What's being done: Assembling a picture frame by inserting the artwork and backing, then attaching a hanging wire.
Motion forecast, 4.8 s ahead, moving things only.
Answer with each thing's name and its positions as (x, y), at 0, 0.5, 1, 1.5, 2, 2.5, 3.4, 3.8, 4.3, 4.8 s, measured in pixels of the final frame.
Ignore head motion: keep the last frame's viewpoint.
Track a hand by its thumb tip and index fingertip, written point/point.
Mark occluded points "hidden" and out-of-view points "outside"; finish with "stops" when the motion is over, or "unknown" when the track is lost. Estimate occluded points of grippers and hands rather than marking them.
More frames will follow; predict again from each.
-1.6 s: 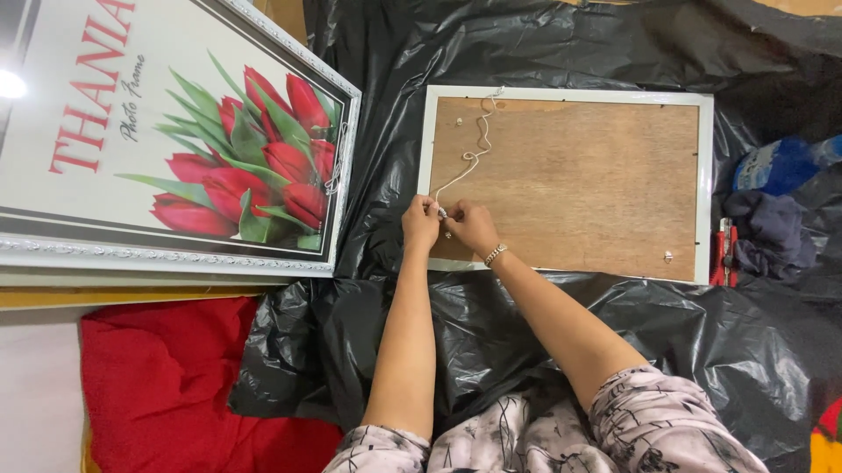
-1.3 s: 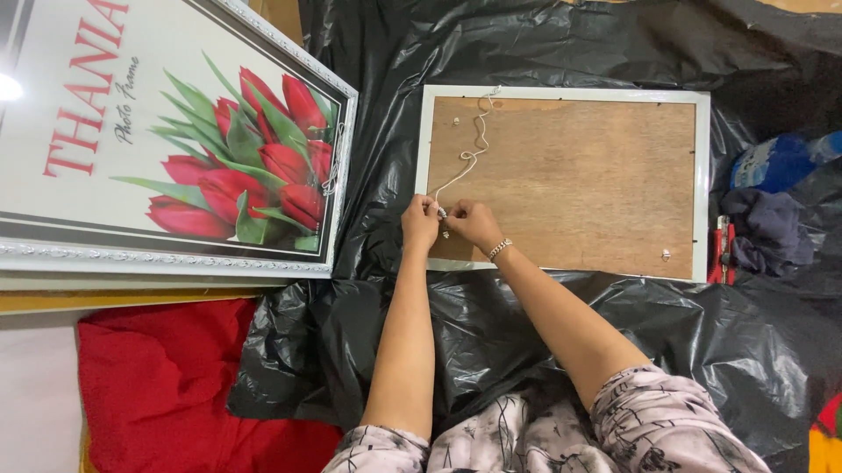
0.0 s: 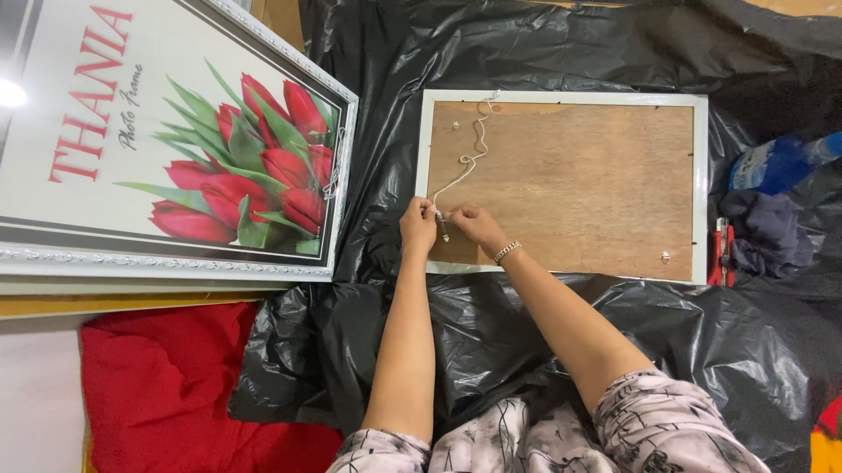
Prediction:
right hand: (446, 216)/(447, 221) (442, 234)/(449, 218) (440, 231)/(446, 226) (444, 220)/(446, 217) (446, 223)/(449, 218) (447, 222)/(450, 216) (443, 227)/(445, 223) stops

